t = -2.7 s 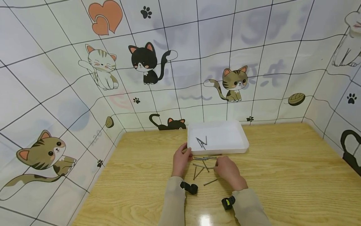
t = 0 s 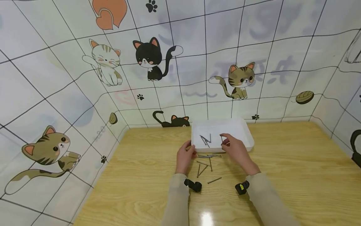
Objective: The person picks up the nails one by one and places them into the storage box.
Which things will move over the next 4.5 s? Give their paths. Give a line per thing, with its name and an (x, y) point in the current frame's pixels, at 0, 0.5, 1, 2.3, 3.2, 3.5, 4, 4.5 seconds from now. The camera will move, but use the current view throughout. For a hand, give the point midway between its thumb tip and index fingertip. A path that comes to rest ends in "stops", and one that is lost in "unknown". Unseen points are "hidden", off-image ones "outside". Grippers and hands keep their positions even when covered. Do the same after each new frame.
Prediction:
steel nail: (222, 139) (217, 132) (216, 137) (213, 142) stops
right hand: (223, 140) (219, 133) (218, 136) (216, 139) (220, 134) (225, 132) (231, 141) (231, 146)

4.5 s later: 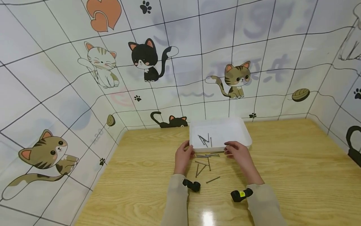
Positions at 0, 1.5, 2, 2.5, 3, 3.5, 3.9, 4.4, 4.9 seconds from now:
steel nail: (217, 153) (212, 152) (210, 152) (209, 154) (209, 154) (209, 154) (211, 158) (214, 162) (214, 162)
right hand: (228, 145) (220, 154) (218, 154) (216, 156) (215, 159) (216, 158) (217, 161) (220, 164) (221, 165)

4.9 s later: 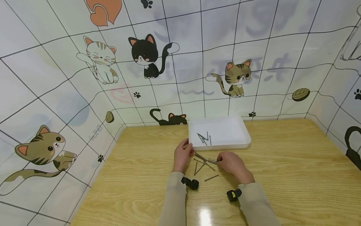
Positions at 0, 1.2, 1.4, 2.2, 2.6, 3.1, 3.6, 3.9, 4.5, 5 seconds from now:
steel nail: (213, 161) (216, 149) (217, 146) (216, 127) (214, 130) (212, 132) (211, 133) stops
right hand: (220, 164) (218, 148) (219, 146) (218, 127) (216, 130) (215, 131) (214, 132) (215, 132) (216, 127) (217, 130)

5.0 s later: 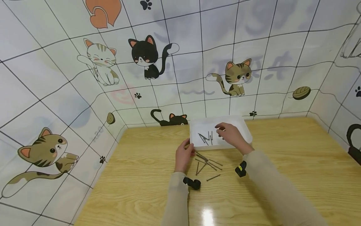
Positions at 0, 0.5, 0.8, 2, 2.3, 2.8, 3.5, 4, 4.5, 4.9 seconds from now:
right hand: (218, 129) (218, 136) (220, 140) (218, 151) (218, 153) (215, 157) (213, 162) (215, 164) (216, 165) (217, 161)

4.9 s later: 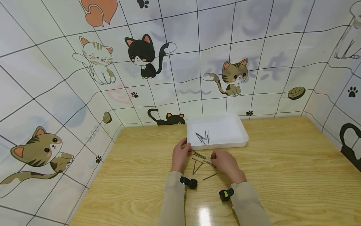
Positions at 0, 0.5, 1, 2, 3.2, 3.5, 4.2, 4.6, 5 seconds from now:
steel nail: (212, 158) (211, 151) (209, 142) (210, 130) (210, 135) (210, 136) stops
right hand: (214, 160) (212, 151) (211, 141) (212, 127) (212, 135) (212, 135) (211, 135) (211, 133) (210, 129)

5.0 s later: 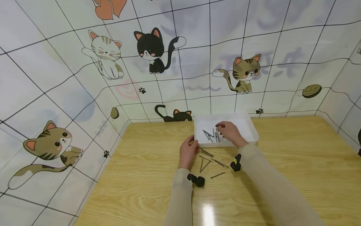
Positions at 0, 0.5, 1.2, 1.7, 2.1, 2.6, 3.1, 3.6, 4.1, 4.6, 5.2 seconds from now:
right hand: (219, 127) (222, 126) (222, 136) (220, 140) (220, 144) (218, 151) (217, 156) (218, 159) (219, 159) stops

